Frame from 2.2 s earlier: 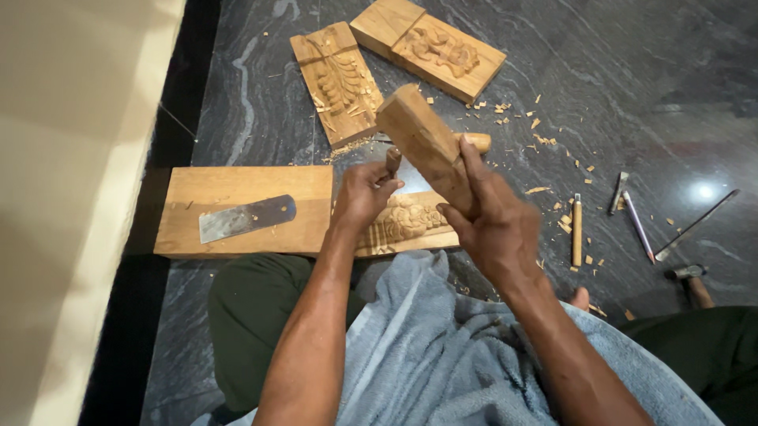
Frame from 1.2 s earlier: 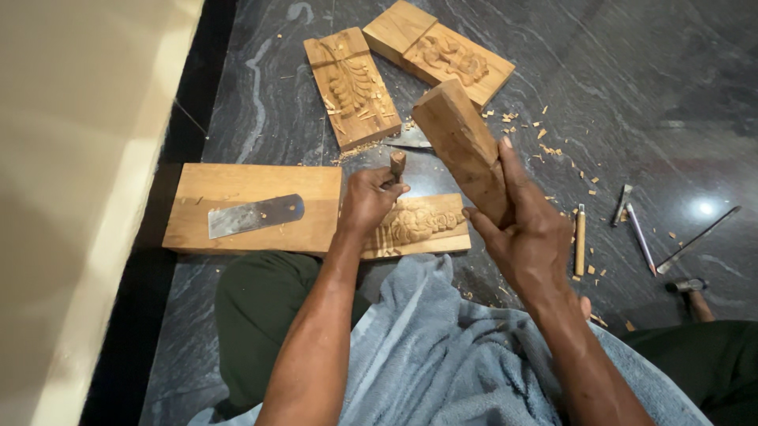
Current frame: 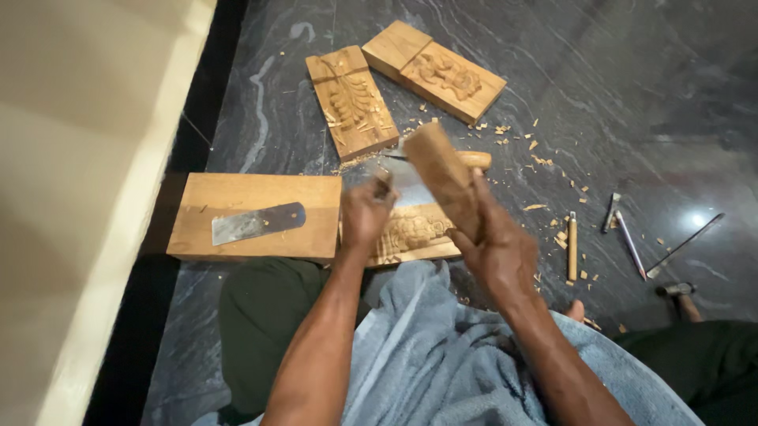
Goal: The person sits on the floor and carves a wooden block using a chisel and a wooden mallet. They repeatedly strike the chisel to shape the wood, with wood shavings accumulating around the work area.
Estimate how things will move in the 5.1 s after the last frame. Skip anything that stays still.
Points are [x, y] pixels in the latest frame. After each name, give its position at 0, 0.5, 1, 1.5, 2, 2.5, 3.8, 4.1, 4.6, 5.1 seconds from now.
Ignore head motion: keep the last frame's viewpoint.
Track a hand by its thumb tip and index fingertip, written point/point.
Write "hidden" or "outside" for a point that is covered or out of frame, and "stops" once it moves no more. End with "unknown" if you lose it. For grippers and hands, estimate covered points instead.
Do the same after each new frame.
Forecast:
wooden block mallet: [448, 180] [478, 192] [487, 202] [489, 244] [489, 244] [489, 244] [495, 234] [500, 218] [521, 224] [513, 227]
small dark-handled chisel: [383, 187] [349, 162] [368, 171] [345, 192] [328, 185] [379, 186] [386, 192] stops
large chisel with light wooden handle: [459, 159] [459, 159] [459, 159] [459, 159] [459, 159] [434, 157] [479, 196] [493, 205] [490, 241] [505, 213]
left hand: [393, 186]/[390, 185] [365, 161]/[368, 160] [371, 147]/[372, 140] [377, 177]/[372, 176] [353, 161]/[345, 160] [398, 185]/[399, 186] [550, 224]/[543, 165] [548, 215]/[555, 201] [553, 257]/[552, 254] [541, 225]/[559, 205]
right hand: [451, 235]/[477, 173] [467, 236]/[497, 193] [482, 241]/[512, 206] [465, 204]/[480, 168] [402, 249]/[407, 198] [456, 165]/[452, 153] [502, 285]/[521, 263] [509, 274]/[513, 274] [524, 271]/[527, 261] [516, 261]/[517, 259]

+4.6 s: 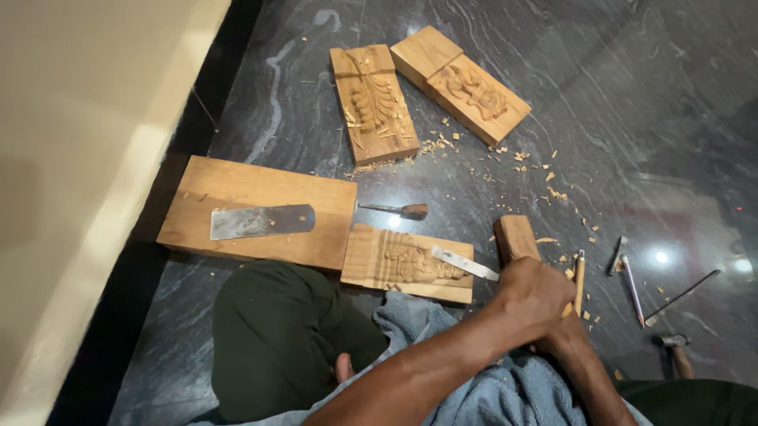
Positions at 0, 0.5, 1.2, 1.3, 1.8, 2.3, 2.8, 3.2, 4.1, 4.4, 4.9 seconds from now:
wooden block mallet: [521, 258] [517, 262] [655, 270] [658, 269] [657, 268] [626, 265] [612, 269] [594, 268] [631, 251] [647, 229] [671, 249]
large chisel with light wooden handle: [507, 280] [540, 262] [510, 241] [509, 241] [507, 246] [506, 244] [502, 241] [500, 241] [498, 236] [494, 230] [501, 233]
left hand: [559, 302]/[557, 297] [560, 272]/[584, 256] [556, 248]/[549, 233] [557, 247]/[548, 233] [544, 250]/[549, 240] [547, 253]/[550, 239] [544, 250]/[547, 235] [548, 240]/[548, 234] [543, 230]/[542, 227] [536, 222]/[538, 216] [549, 229]/[552, 226]
right hand: [521, 307]/[523, 296] [518, 298]/[518, 295] [593, 291]/[610, 297] [596, 288]/[621, 286] [593, 294]/[626, 291] [579, 298]/[612, 282] [576, 302]/[597, 287] [566, 303]/[587, 280] [581, 281]/[610, 282] [588, 262]/[626, 252] [611, 266]/[637, 266]

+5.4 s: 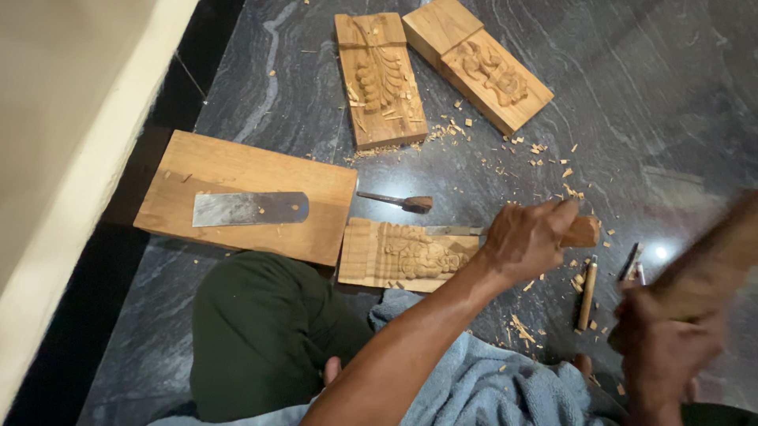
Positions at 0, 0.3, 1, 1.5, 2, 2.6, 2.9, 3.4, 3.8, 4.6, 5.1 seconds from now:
wooden block mallet: [705, 270] [651, 253] [689, 257] [677, 256] [671, 259] [606, 248] [658, 239] [627, 232] [614, 231] [641, 232] [666, 214]
large chisel with light wooden handle: [513, 231] [514, 233] [511, 229] [510, 228] [505, 230] [501, 228] [503, 221] [497, 215] [495, 215] [505, 215] [503, 212]
left hand: [556, 232]/[562, 221] [556, 234]/[563, 220] [556, 229]/[559, 220] [550, 231]/[557, 218] [547, 230]/[550, 225] [543, 222]/[549, 215] [541, 220]/[548, 206] [534, 211]/[541, 203] [529, 208]/[539, 198] [566, 222]/[550, 199] [542, 202]/[548, 188]
right hand: [629, 286]/[657, 283] [602, 282]/[610, 287] [615, 287]/[633, 287] [610, 289]/[633, 280] [593, 288]/[597, 305] [581, 292]/[607, 272] [602, 273]/[633, 255] [578, 275]/[606, 256] [567, 279]/[595, 263] [580, 273]/[616, 256] [598, 261]/[637, 242]

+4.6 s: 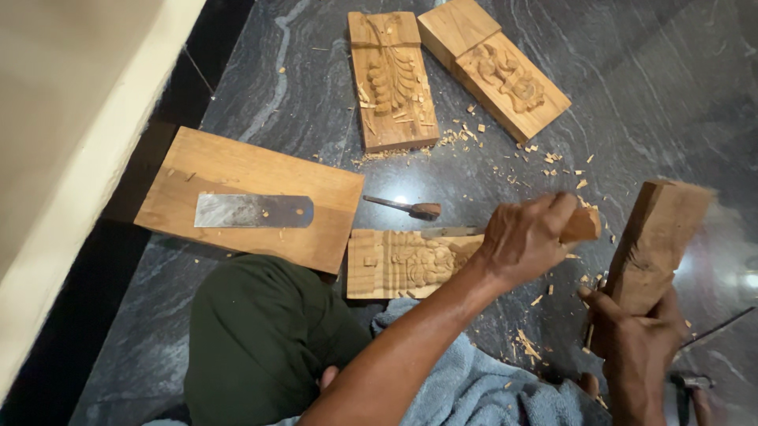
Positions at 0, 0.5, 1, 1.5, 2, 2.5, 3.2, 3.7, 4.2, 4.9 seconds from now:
wooden block mallet: [655, 252] [682, 235] [644, 233] [619, 232] [651, 224] [687, 235] [658, 264] [515, 279] [519, 289] [513, 292]
large chisel with light wooden handle: [515, 227] [513, 223] [511, 224] [504, 226] [505, 223] [508, 226] [486, 219] [408, 187] [446, 204] [459, 208]
left hand: [578, 237]/[562, 213] [553, 216]/[561, 201] [551, 215]/[560, 206] [551, 210]/[557, 204] [547, 210]/[554, 203] [548, 219]/[555, 208] [542, 206]/[540, 181] [460, 151]/[448, 135] [508, 184]/[496, 186] [525, 187]/[511, 181]
right hand: [589, 290]/[627, 274] [609, 279]/[651, 261] [598, 280]/[619, 272] [588, 286]/[626, 243] [602, 272]/[637, 252] [614, 271]/[651, 256] [598, 315]/[645, 295] [474, 313]/[505, 299] [479, 320]/[491, 323] [475, 320]/[491, 319]

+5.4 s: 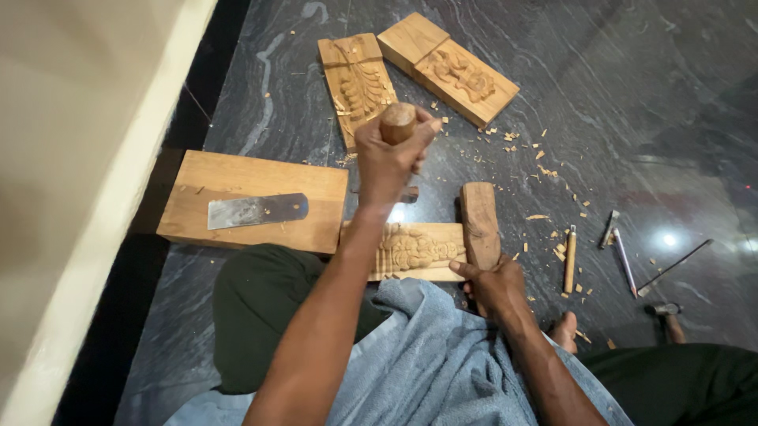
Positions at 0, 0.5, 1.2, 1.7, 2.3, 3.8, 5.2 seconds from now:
wooden block mallet: [481, 234] [482, 235] [481, 235] [480, 235] [533, 73] [588, 98] [491, 131]
large chisel with light wooden handle: [396, 148] [398, 152] [401, 154] [404, 155] [410, 168] [398, 159] [412, 188]
left hand: [436, 122]/[429, 123] [436, 125]/[426, 132] [438, 128]/[431, 132] [441, 133]/[433, 136] [437, 156]/[433, 151] [429, 141]/[420, 142] [439, 171]/[434, 161]
right hand: [453, 264]/[469, 264] [455, 264]/[469, 260] [454, 262]/[468, 260] [455, 264]/[469, 263] [506, 146]/[553, 90] [514, 176]/[584, 124] [497, 204]/[560, 117]

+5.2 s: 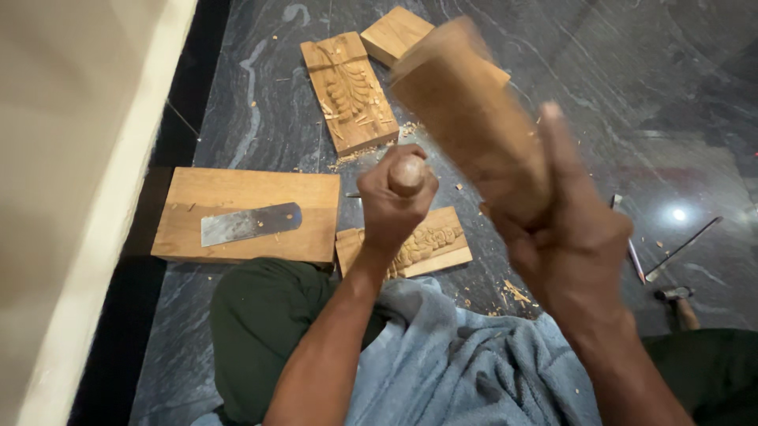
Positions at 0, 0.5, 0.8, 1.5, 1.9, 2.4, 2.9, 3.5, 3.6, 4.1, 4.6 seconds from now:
wooden block mallet: [476, 128] [446, 153] [514, 182] [618, 179] [618, 182] [616, 179] [579, 180] [575, 182] [588, 178] [600, 166] [573, 174]
large chisel with light wooden handle: [402, 189] [405, 190] [388, 160] [495, 195] [488, 191] [481, 192] [478, 191] [475, 190] [482, 191] [472, 186] [471, 187]
left hand: [429, 170]/[422, 160] [440, 179]/[418, 197] [420, 139]/[414, 129] [531, 187]/[541, 145] [518, 182]/[523, 150] [512, 176]/[520, 153] [506, 175]/[515, 153] [508, 172]/[515, 160] [516, 173]/[520, 169] [504, 169]/[508, 160] [503, 173]/[510, 160]
right hand: [489, 203]/[547, 110] [490, 206]/[501, 131] [499, 246]/[553, 177] [577, 211]/[588, 210] [573, 215]/[595, 213] [569, 212]/[596, 210] [548, 223]/[579, 206] [543, 227]/[564, 216] [548, 220]/[568, 216] [552, 213]/[587, 197] [535, 218]/[568, 191]

